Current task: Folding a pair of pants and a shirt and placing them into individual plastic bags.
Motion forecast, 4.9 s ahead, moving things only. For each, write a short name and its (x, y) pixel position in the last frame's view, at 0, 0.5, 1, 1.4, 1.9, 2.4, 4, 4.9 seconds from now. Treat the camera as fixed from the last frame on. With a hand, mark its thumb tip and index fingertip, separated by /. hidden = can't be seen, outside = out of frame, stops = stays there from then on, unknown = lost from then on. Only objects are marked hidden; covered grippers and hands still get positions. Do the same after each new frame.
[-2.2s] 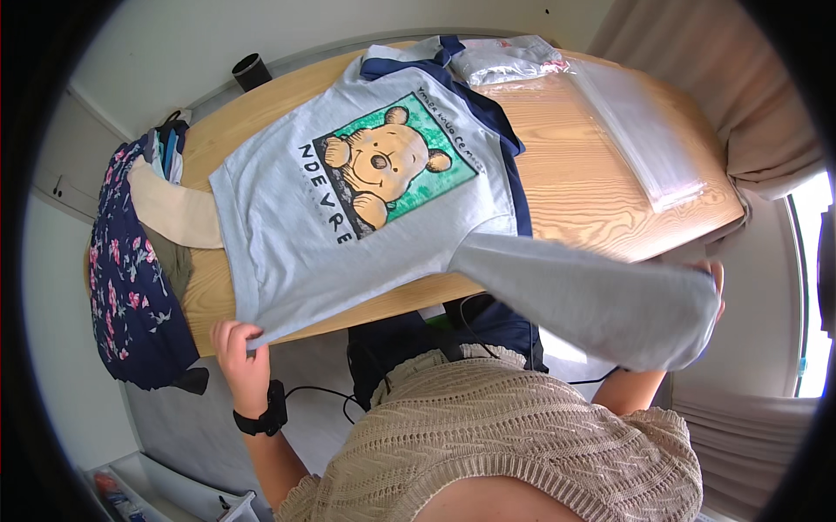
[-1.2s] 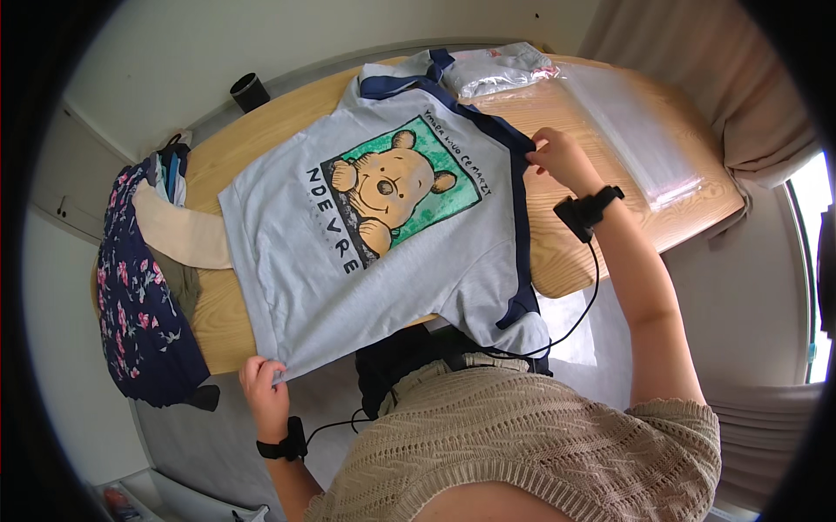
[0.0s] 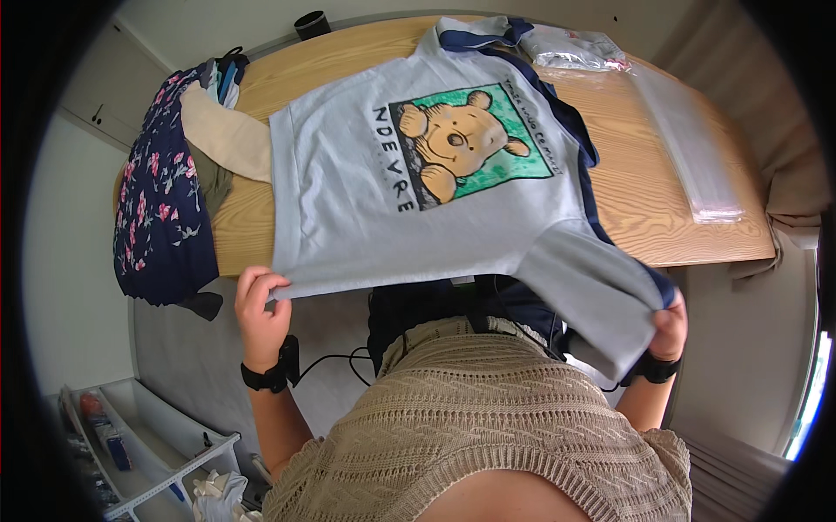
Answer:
gray and navy bear-print sweatshirt: (425, 176) (415, 169) (425, 154) (450, 151) (456, 149) (449, 141) (424, 154) (430, 146)
left hand: (278, 297)/(282, 283) (282, 269)/(280, 261) (301, 239)/(290, 215) (419, 153)/(445, 103) (491, 108)/(500, 104) (391, 35)/(394, 38) (290, 273)/(308, 231) (403, 175)/(392, 169)
right hand: (648, 319)/(636, 294) (663, 172)/(643, 163) (559, 205)/(564, 185) (603, 186)/(592, 163) (584, 190)/(566, 173) (579, 186)/(571, 176) (595, 189)/(593, 175) (533, 147)/(548, 145)

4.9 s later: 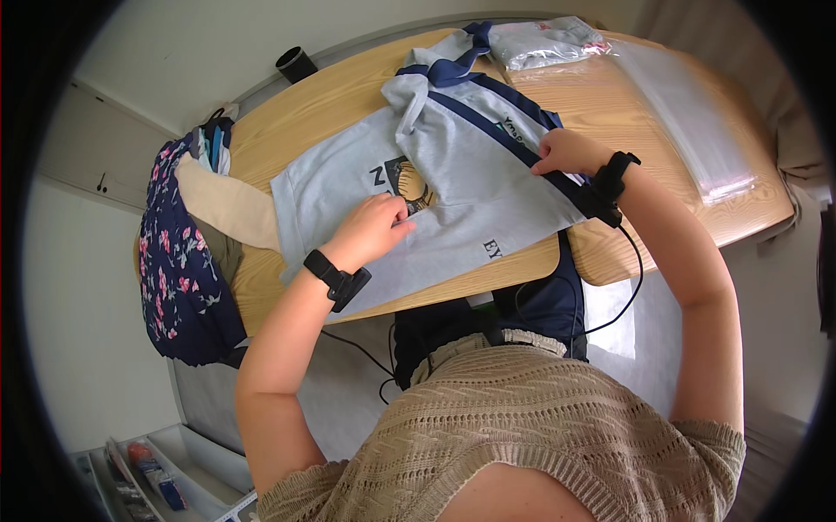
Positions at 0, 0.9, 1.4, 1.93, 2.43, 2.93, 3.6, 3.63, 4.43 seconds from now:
gray and navy bear-print sweatshirt: (431, 189) (444, 187) (445, 179) (437, 187) (434, 194) (436, 196) (431, 205) stops
left hand: (409, 223)/(398, 219) (393, 128)/(383, 131) (426, 91)/(408, 78) (266, 121)/(267, 115) (305, 201)/(311, 162) (256, 219)/(264, 200) (269, 126)/(273, 110) (270, 116)/(275, 101) (280, 309)/(285, 289)
right hand: (534, 172)/(549, 165) (588, 206)/(593, 203) (575, 217)/(587, 207) (579, 216)/(592, 205) (584, 216)/(596, 205) (587, 216)/(595, 204) (525, 256)/(516, 225) (511, 266)/(500, 237) (561, 249)/(552, 222)

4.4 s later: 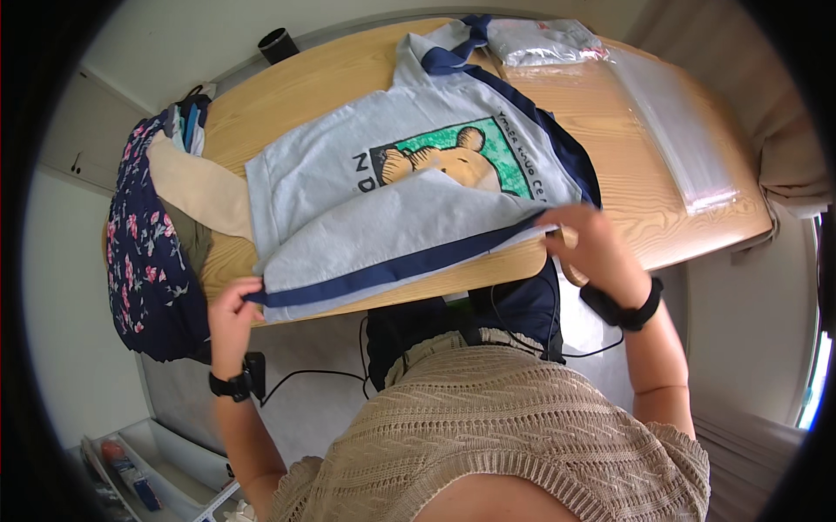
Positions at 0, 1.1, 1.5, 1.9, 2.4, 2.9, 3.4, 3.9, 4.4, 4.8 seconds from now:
gray and navy bear-print sweatshirt: (418, 196) (398, 201) (407, 201) (428, 197) (424, 194) (404, 188) (414, 193) (399, 189) (409, 202) (450, 177)
left hand: (249, 305)/(254, 283) (267, 305)/(267, 293) (267, 318)/(271, 297) (325, 276)/(307, 239) (304, 288)/(283, 244) (217, 163)/(216, 142) (276, 162)/(278, 140) (250, 188)/(249, 174) (258, 230)/(270, 216) (399, 222)/(446, 153)
right hand: (548, 250)/(540, 223) (581, 208)/(578, 200) (584, 216)/(568, 196) (457, 244)/(465, 199) (532, 229)/(540, 189) (456, 67)/(466, 62) (476, 52)/(477, 46) (574, 25)/(559, 9) (603, 156)/(593, 140) (513, 243)/(498, 240)

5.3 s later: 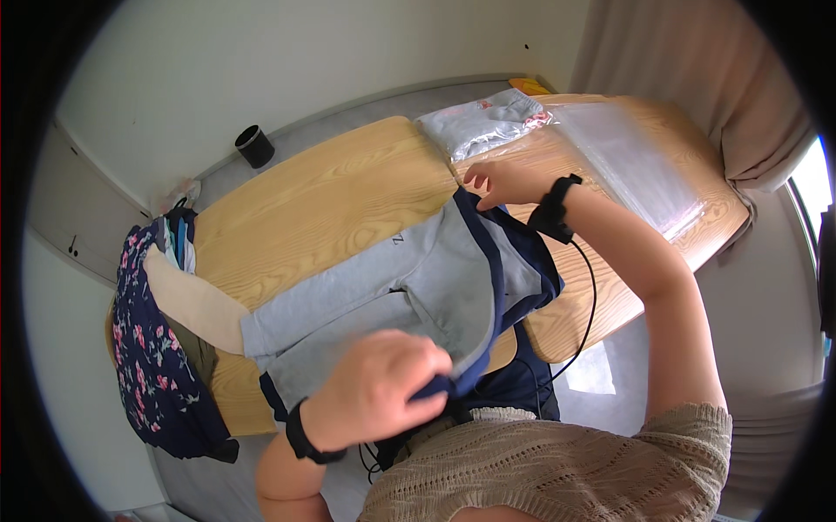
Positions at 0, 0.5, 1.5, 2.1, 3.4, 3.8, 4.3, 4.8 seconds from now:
gray and navy bear-print sweatshirt: (411, 300) (409, 310) (391, 316) (397, 314) (390, 337) (395, 331) (389, 333) (391, 343)
left hand: (438, 395)/(437, 372) (480, 448)/(491, 421) (265, 326)/(269, 333) (247, 336)/(244, 336) (269, 398)/(282, 398) (272, 400)/(282, 396) (271, 401)/(280, 394) (271, 394)/(285, 412)
right hand: (482, 202)/(467, 183) (476, 200)/(459, 195) (472, 203)/(475, 202) (526, 219)/(514, 205) (507, 235)/(512, 209) (532, 238)/(507, 212) (528, 281)/(539, 247) (363, 411)/(339, 377)

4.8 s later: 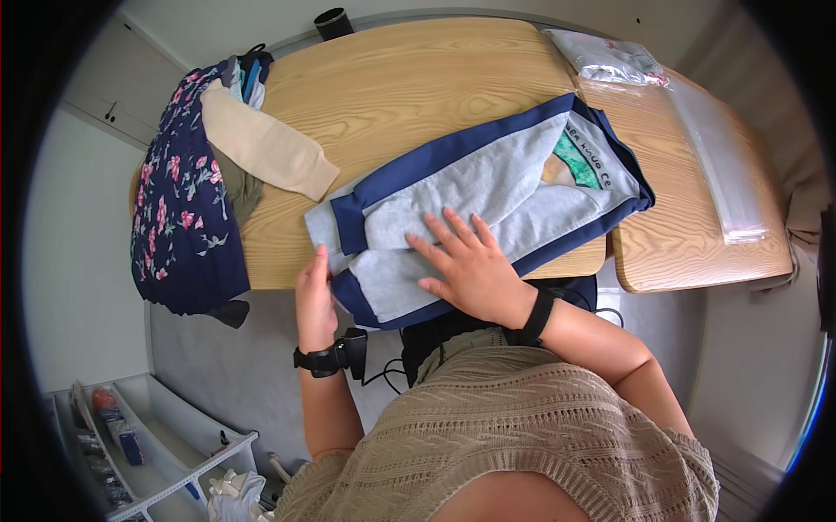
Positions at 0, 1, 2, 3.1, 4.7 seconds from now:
gray and navy bear-print sweatshirt: (481, 215) (527, 180) (537, 184) (521, 186) (530, 187)
left hand: (319, 245)/(327, 269) (445, 134)/(455, 137) (496, 287)/(495, 237) (523, 281)/(537, 246) (468, 295)/(481, 285)
right hand: (427, 282)/(416, 236) (514, 189)/(472, 190) (537, 218)/(521, 203) (519, 116)/(521, 126) (567, 210)/(573, 222)

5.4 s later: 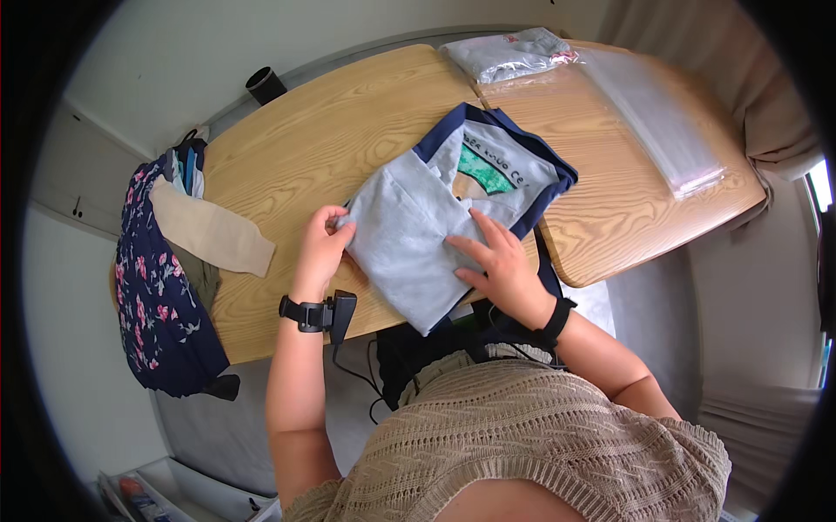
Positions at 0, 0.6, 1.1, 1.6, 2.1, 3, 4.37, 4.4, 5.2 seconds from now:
left hand: (353, 222)/(348, 214) (375, 272)/(369, 254) (387, 277)/(383, 252) (375, 226)/(379, 217) (392, 215)/(392, 201) (392, 241)/(398, 208) (360, 256)/(378, 263) (361, 261)/(377, 268) (378, 282)/(383, 284)
right hand: (463, 274)/(453, 240) (522, 252)/(533, 222) (513, 257)/(518, 232) (499, 220)/(510, 191) (493, 201)/(495, 196) (501, 224)/(498, 204) (524, 246)/(516, 246) (524, 250)/(518, 251) (521, 252)/(529, 260)

